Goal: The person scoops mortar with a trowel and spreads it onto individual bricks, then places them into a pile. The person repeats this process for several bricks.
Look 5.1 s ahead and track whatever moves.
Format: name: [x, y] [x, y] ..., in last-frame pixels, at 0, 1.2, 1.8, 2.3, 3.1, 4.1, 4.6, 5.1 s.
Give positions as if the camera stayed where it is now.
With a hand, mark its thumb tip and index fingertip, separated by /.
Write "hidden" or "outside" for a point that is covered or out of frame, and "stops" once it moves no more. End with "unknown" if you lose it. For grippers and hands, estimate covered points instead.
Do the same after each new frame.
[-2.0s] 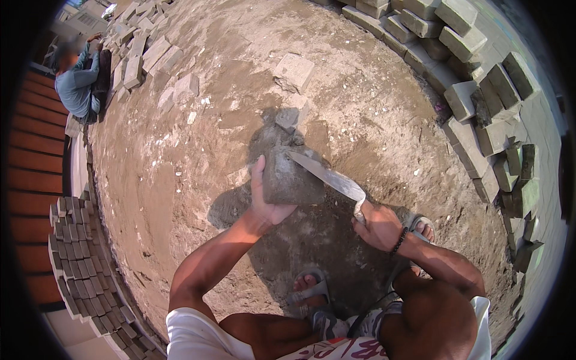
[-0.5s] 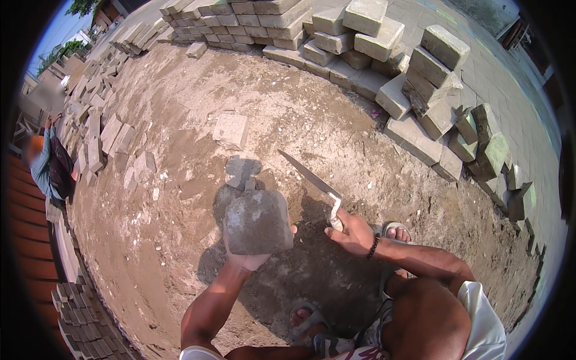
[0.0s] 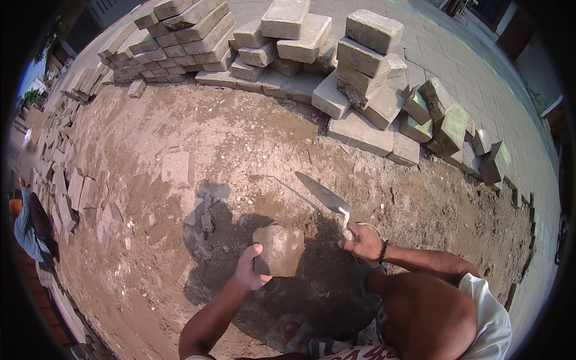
metal trowel: [329, 200] [388, 209] [328, 218] [317, 239] [293, 241] [257, 213] [268, 243] [249, 199]
squarish gray paver piece: [278, 250] [429, 88] [446, 87] stops
broken gray paver piece: [208, 193] [208, 193] [208, 193] [197, 204] [209, 251] [219, 247] [223, 253] [232, 253]
left hand: [258, 247]/[276, 231] [461, 104]/[460, 77] [202, 214]/[176, 202] [201, 216]/[178, 210] [205, 257]/[192, 250] [189, 259]/[210, 247] [195, 263]/[219, 249] [210, 272]/[215, 245]
right hand: [340, 243]/[345, 234] [388, 247]/[392, 240] [365, 251]/[365, 233] [345, 271]/[352, 260] [328, 273]/[326, 257] [287, 259]/[289, 245] [290, 271]/[288, 256] [266, 265]/[261, 238]

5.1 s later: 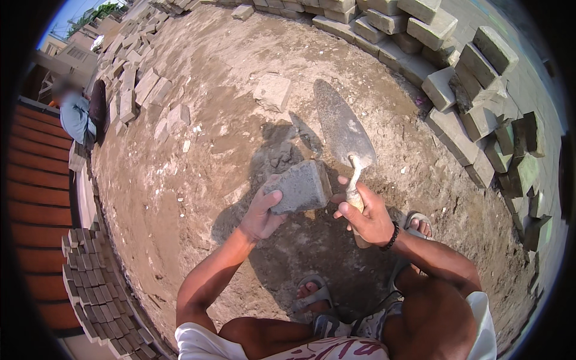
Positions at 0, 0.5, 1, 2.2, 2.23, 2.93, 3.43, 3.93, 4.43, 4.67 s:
metal trowel: [349, 139] [333, 154] [345, 180] [361, 158] [358, 162] [335, 190] [329, 198] [331, 206] [350, 152] [347, 148]
broken gray paver piece: [300, 187] [319, 211] [303, 195] [286, 186] [286, 186] [287, 194] [289, 187] [296, 180] [297, 193] [305, 200]
left hand: [280, 193]/[292, 171] [319, 236]/[313, 192] [312, 214]/[289, 179] [267, 178]/[290, 170] [266, 176]/[289, 169] [267, 178]/[294, 172] [274, 178]/[301, 176] [274, 175]/[301, 173] [276, 181]/[303, 175] [300, 197]/[306, 175]
right hand: [339, 208]/[342, 182] [336, 222]/[340, 191] [365, 224]/[373, 212] [368, 218]/[372, 200] [367, 221]/[370, 202] [354, 221]/[358, 209] [356, 227]/[357, 212] [355, 232]/[358, 218] [357, 212]/[359, 193] [334, 219]/[337, 185]

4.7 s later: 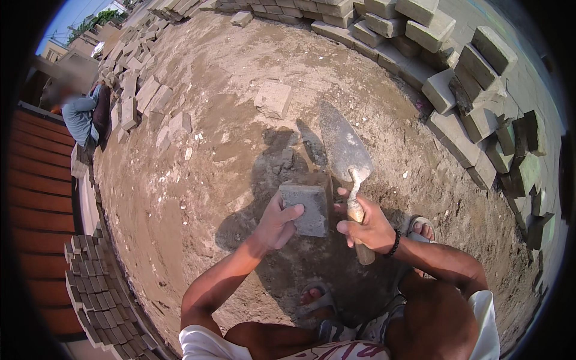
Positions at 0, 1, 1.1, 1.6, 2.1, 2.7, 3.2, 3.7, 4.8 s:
metal trowel: [348, 155] [325, 209] [340, 183] [334, 173] [326, 167] [320, 207] [328, 210] [340, 187] [335, 183]
broken gray paver piece: [307, 207] [293, 201] [301, 196] [291, 197] [295, 196] [291, 193] [285, 192] [284, 194] [314, 237]
left hand: [302, 205]/[308, 182] [308, 212]/[286, 183] [308, 213]/[286, 183] [299, 215]/[277, 185] [302, 215]/[280, 183] [300, 212]/[277, 179] [292, 209]/[269, 181] [293, 212]/[268, 181] [300, 247]/[315, 203]
right hand: [337, 226]/[339, 192] [350, 242]/[357, 227] [355, 227]/[362, 215] [343, 220]/[349, 209] [338, 226]/[343, 214] [339, 248]/[345, 234] [349, 250]/[357, 237] [359, 236]/[368, 224] [371, 212]/[372, 199]

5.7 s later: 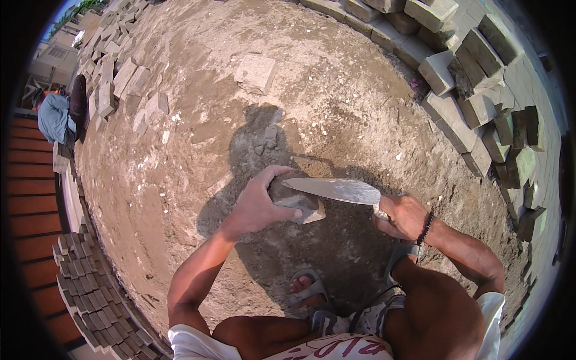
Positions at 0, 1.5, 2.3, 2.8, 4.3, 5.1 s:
metal trowel: [345, 191] [384, 168] [377, 130] [356, 199] [367, 162] [375, 151]
broken gray paver piece: [298, 200] [325, 179] [336, 196] [327, 204] [317, 188] [304, 161]
left hand: [299, 214]/[289, 171] [311, 189]/[303, 151] [327, 211]/[333, 172] [323, 225]/[326, 177] [318, 211]/[305, 163] [289, 151]/[312, 145]
right hand: [381, 218]/[383, 206] [386, 217]/[389, 210] [355, 206]/[361, 177] [385, 235]/[389, 218] [384, 213]/[393, 202] [370, 219]/[375, 209]

